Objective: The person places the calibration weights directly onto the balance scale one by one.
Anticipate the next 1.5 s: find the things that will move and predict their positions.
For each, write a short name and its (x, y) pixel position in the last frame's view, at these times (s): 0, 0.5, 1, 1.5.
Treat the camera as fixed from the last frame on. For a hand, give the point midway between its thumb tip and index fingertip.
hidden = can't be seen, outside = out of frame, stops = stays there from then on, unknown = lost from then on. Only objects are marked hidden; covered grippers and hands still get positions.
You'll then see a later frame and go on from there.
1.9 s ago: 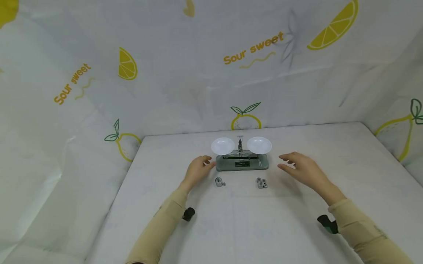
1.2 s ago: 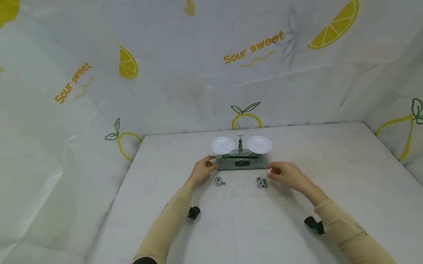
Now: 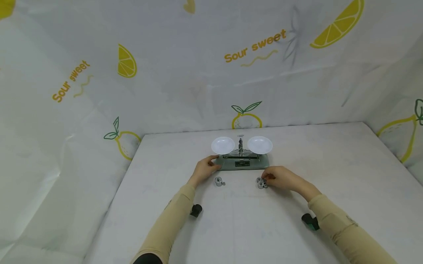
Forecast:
medium steel calibration weight: (264, 180) (264, 181) (265, 178) (265, 162)
right hand: (270, 182) (270, 182) (272, 177) (272, 165)

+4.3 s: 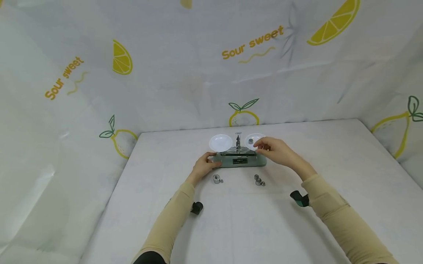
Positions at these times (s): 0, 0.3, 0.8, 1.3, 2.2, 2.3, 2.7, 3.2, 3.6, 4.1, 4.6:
medium steel calibration weight: (256, 177) (256, 177) (256, 177) (256, 177) (258, 174) (259, 174) (262, 169) (265, 156) (261, 143) (258, 139) (256, 139)
right hand: (261, 150) (262, 160) (263, 170) (262, 177) (265, 176) (265, 176) (269, 172) (272, 158) (268, 144) (265, 138) (263, 139)

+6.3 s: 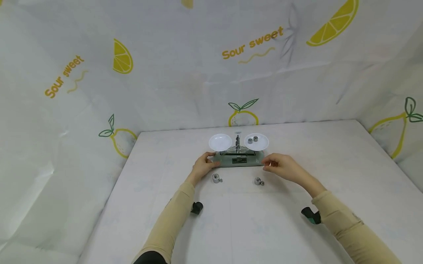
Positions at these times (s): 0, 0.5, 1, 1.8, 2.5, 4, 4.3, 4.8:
large steel calibration weight: (257, 181) (257, 181) (257, 180) (257, 180) (256, 174) (255, 144) stops
right hand: (269, 167) (265, 176) (263, 180) (263, 181) (262, 175) (261, 145) stops

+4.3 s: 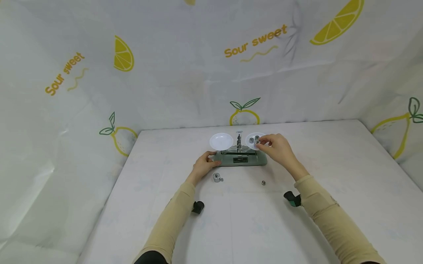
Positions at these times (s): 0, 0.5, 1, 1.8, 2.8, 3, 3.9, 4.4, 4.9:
small steel calibration weight: (263, 183) (263, 183) (263, 183) (263, 183) (263, 183) (263, 183) (262, 182) (263, 180) (263, 169)
right hand: (263, 144) (262, 144) (265, 142) (268, 158) (269, 180) (269, 182) (270, 184) (269, 182) (270, 172)

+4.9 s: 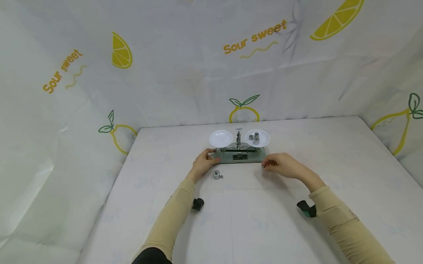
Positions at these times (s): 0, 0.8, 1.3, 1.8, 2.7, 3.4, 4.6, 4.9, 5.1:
small steel calibration weight: (263, 166) (267, 143) (264, 137) (261, 138) stops
right hand: (270, 169) (274, 143) (271, 138) (267, 138) (274, 135) (275, 145) (266, 152) stops

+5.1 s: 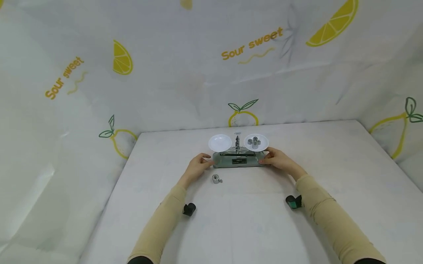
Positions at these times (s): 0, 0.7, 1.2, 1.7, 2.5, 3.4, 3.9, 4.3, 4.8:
largest steel calibration weight: (215, 179) (215, 179) (215, 178) (214, 176) (216, 150) (218, 138) stops
left hand: (217, 160) (219, 177) (221, 179) (220, 178) (222, 152) (224, 138) (223, 137) (224, 143) (224, 160)

